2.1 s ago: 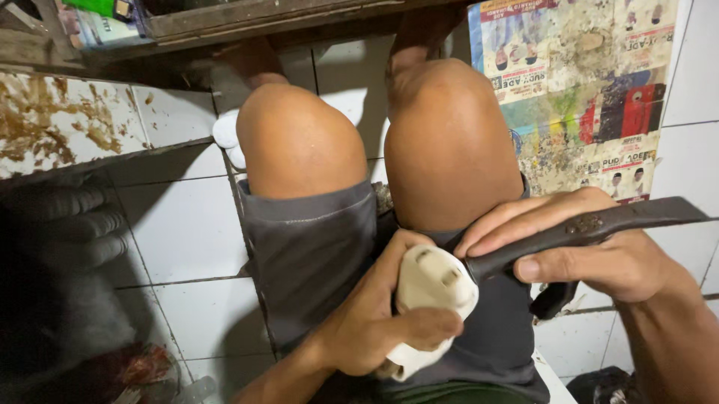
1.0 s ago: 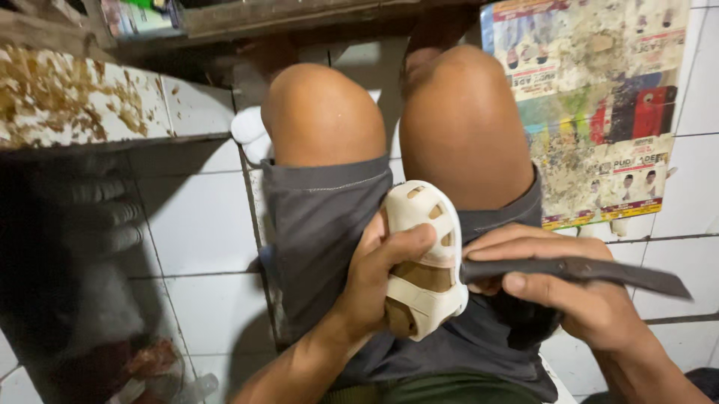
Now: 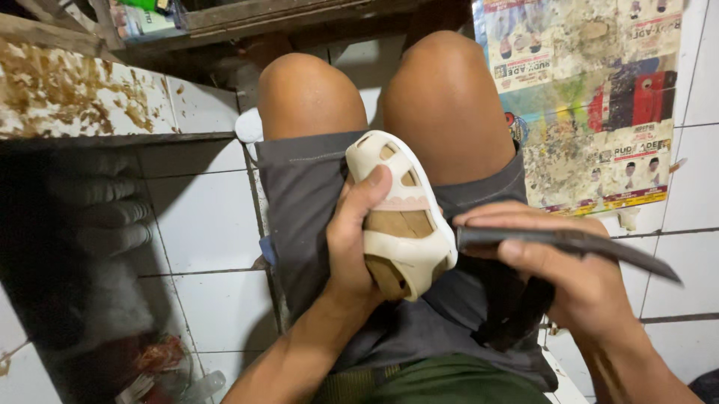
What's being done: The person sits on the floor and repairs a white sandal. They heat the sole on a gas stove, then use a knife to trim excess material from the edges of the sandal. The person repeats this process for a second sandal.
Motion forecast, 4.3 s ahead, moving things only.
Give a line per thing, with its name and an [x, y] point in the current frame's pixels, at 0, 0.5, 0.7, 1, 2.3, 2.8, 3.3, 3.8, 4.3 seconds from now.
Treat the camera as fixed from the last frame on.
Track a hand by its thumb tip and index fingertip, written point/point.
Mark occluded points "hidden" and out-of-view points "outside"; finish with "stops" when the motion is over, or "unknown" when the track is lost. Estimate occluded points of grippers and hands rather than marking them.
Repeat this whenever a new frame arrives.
white sandal with sole on a wooden last: [400, 217] [402, 214] [400, 206] [404, 206] [406, 225] [418, 226] [438, 226] [392, 236] [382, 169]
black cobbler's hammer: [556, 247] [562, 259] [556, 246] [565, 225] [567, 217] [587, 201] [603, 203] [578, 209] [554, 259]
left hand: [379, 170]/[408, 166] [411, 199]/[413, 180] [414, 198]/[409, 168] [417, 192]/[413, 167] [417, 212]/[411, 185] [438, 239]/[421, 206] [458, 255]/[429, 211] [352, 274]/[367, 164] [376, 139]/[364, 115]
right hand: [510, 246]/[479, 228] [491, 260]/[469, 229] [485, 251]/[461, 225] [489, 241]/[467, 220] [517, 221]/[483, 198] [527, 218]/[486, 202] [537, 222]/[501, 220] [582, 204]/[521, 190] [539, 238]/[490, 200]

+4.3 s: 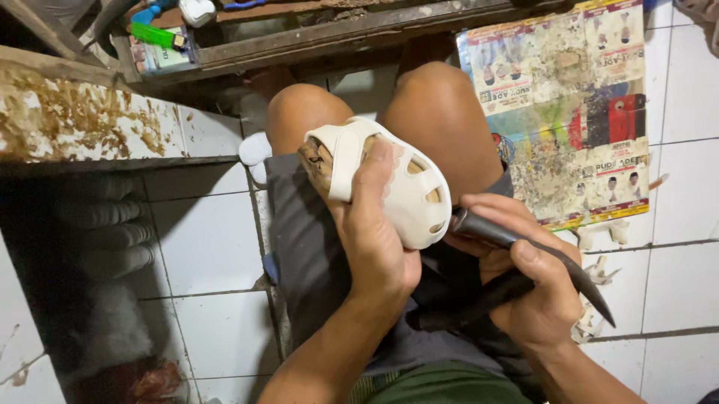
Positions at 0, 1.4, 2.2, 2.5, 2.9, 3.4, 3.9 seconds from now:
white sandal with sole on a wooden last: [380, 183] [386, 177] [383, 202] [383, 200] [385, 202] [389, 221] [390, 208]
black cobbler's hammer: [537, 260] [548, 215] [542, 234] [534, 211] [520, 194] [542, 205] [538, 216]
left hand: [374, 155]/[363, 135] [430, 195]/[352, 127] [381, 198]/[379, 148] [392, 199]/[391, 152] [395, 202]/[392, 152] [379, 210]/[387, 159] [409, 215]/[405, 164]
right hand: [523, 241]/[478, 209] [491, 224]/[469, 211] [482, 241]/[461, 216] [471, 223]/[453, 201] [465, 201]/[442, 185] [481, 225]/[453, 209] [481, 223]/[461, 206]

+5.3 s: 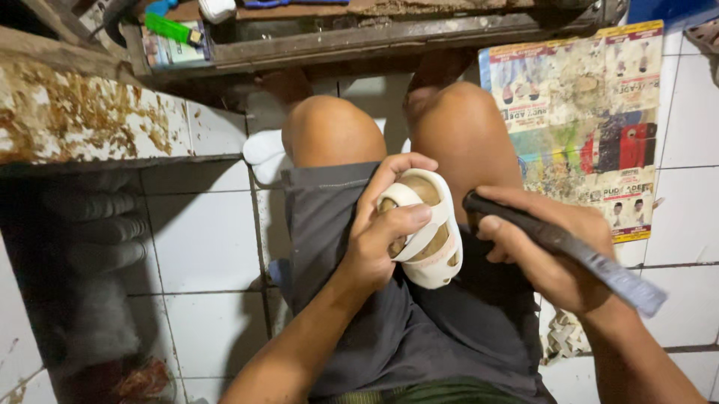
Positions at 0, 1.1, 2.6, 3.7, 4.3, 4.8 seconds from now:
white sandal with sole on a wooden last: [421, 227] [425, 233] [506, 250] [515, 337] [503, 343] [540, 338]
black cobbler's hammer: [556, 241] [592, 250] [548, 178] [570, 196] stops
left hand: [421, 213]/[429, 165] [445, 228]/[441, 194] [549, 324]/[509, 193] [564, 402]/[550, 305] outside/[518, 237] outside/[497, 186]
right hand: [496, 225]/[489, 193] [494, 244]/[471, 232] [536, 186]/[548, 149] [517, 390]/[513, 261] outside/[503, 285] [510, 384]/[539, 274]

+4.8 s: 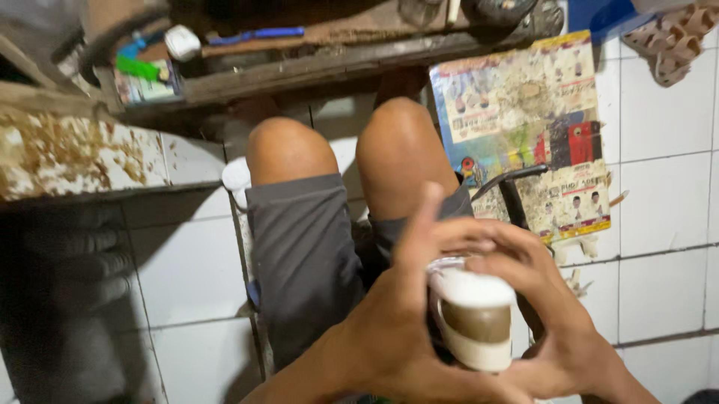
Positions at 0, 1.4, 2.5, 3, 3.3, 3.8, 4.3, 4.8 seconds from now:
white sandal with sole on a wooden last: [472, 314] [472, 261] [472, 290] [478, 286] [571, 169] [570, 180] [579, 168] [555, 142]
left hand: [519, 387]/[412, 179] [480, 279]/[500, 216] [461, 328]/[412, 278] [465, 311]/[445, 258] [418, 274]/[406, 219] [393, 251]/[398, 226] [388, 241]/[396, 224] [409, 243]/[384, 190]
right hand: [461, 366]/[472, 258] [506, 282]/[483, 189] [494, 326]/[508, 299] [523, 295]/[516, 285] [564, 189]/[588, 184] [585, 197]/[627, 174] [609, 181]/[562, 172] [572, 189]/[517, 174]

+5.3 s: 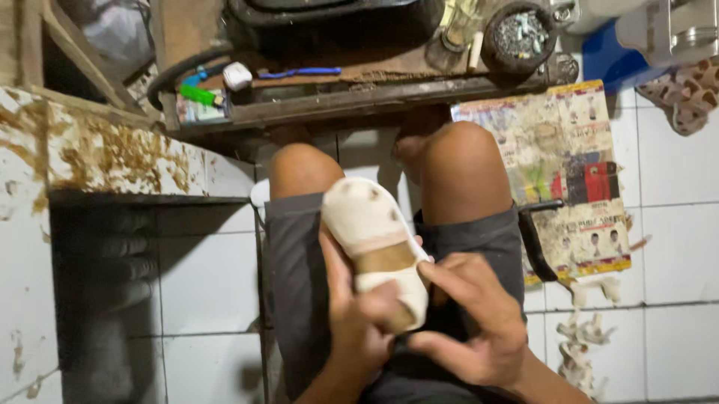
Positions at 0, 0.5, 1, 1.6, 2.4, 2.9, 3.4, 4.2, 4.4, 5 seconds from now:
white sandal with sole on a wooden last: [374, 251] [389, 274] [355, 317] [267, 316] outside outside hidden hidden hidden hidden
white soleless sandal upper on a wooden last: hidden hidden hidden hidden hidden hidden hidden outside outside [239, 245]
left hand: [401, 284]/[341, 200] [378, 314]/[376, 223] [344, 380]/[325, 250] [266, 361]/[237, 271] outside outside outside outside outside [157, 272]/[161, 144]
right hand: [406, 340]/[425, 265] [443, 298]/[416, 244] [412, 333]/[378, 267] [370, 125]/[363, 104] [300, 209]/[287, 193] [275, 178]/[265, 165] [349, 148]/[333, 127] [425, 132]/[425, 105] [403, 151]/[397, 121] [289, 287]/[264, 181]

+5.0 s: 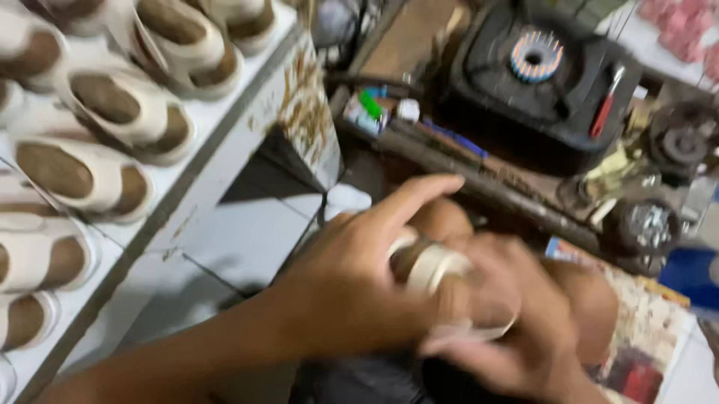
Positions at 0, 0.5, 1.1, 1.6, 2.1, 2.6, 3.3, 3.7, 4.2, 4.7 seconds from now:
white soleless sandal upper on a wooden last: [449, 286] [547, 228] [561, 236] [575, 227] [567, 230] [592, 223] [584, 216] [583, 214] [579, 215] [571, 212]
white rubber sole: hidden hidden hidden [349, 258] [332, 254] [336, 253] [543, 19] [535, 26] [506, 28] [542, 27]
left hand: [462, 298]/[438, 181] [359, 211]/[354, 197] [352, 230]/[336, 210] [348, 248]/[337, 228] [348, 251]/[342, 234] [333, 260]/[339, 253] [516, 51]/[520, 0] [523, 50]/[523, 3] [510, 26]/[493, 13] [537, 57]/outside
right hand: [438, 332]/[474, 245] [608, 218]/[557, 200] [632, 216]/[561, 199] [644, 210]/[578, 192] [632, 214]/[566, 199] [660, 217]/[590, 190] [647, 208]/[598, 180] [646, 203]/[594, 179] [636, 204]/[582, 182] [626, 197]/[577, 176]

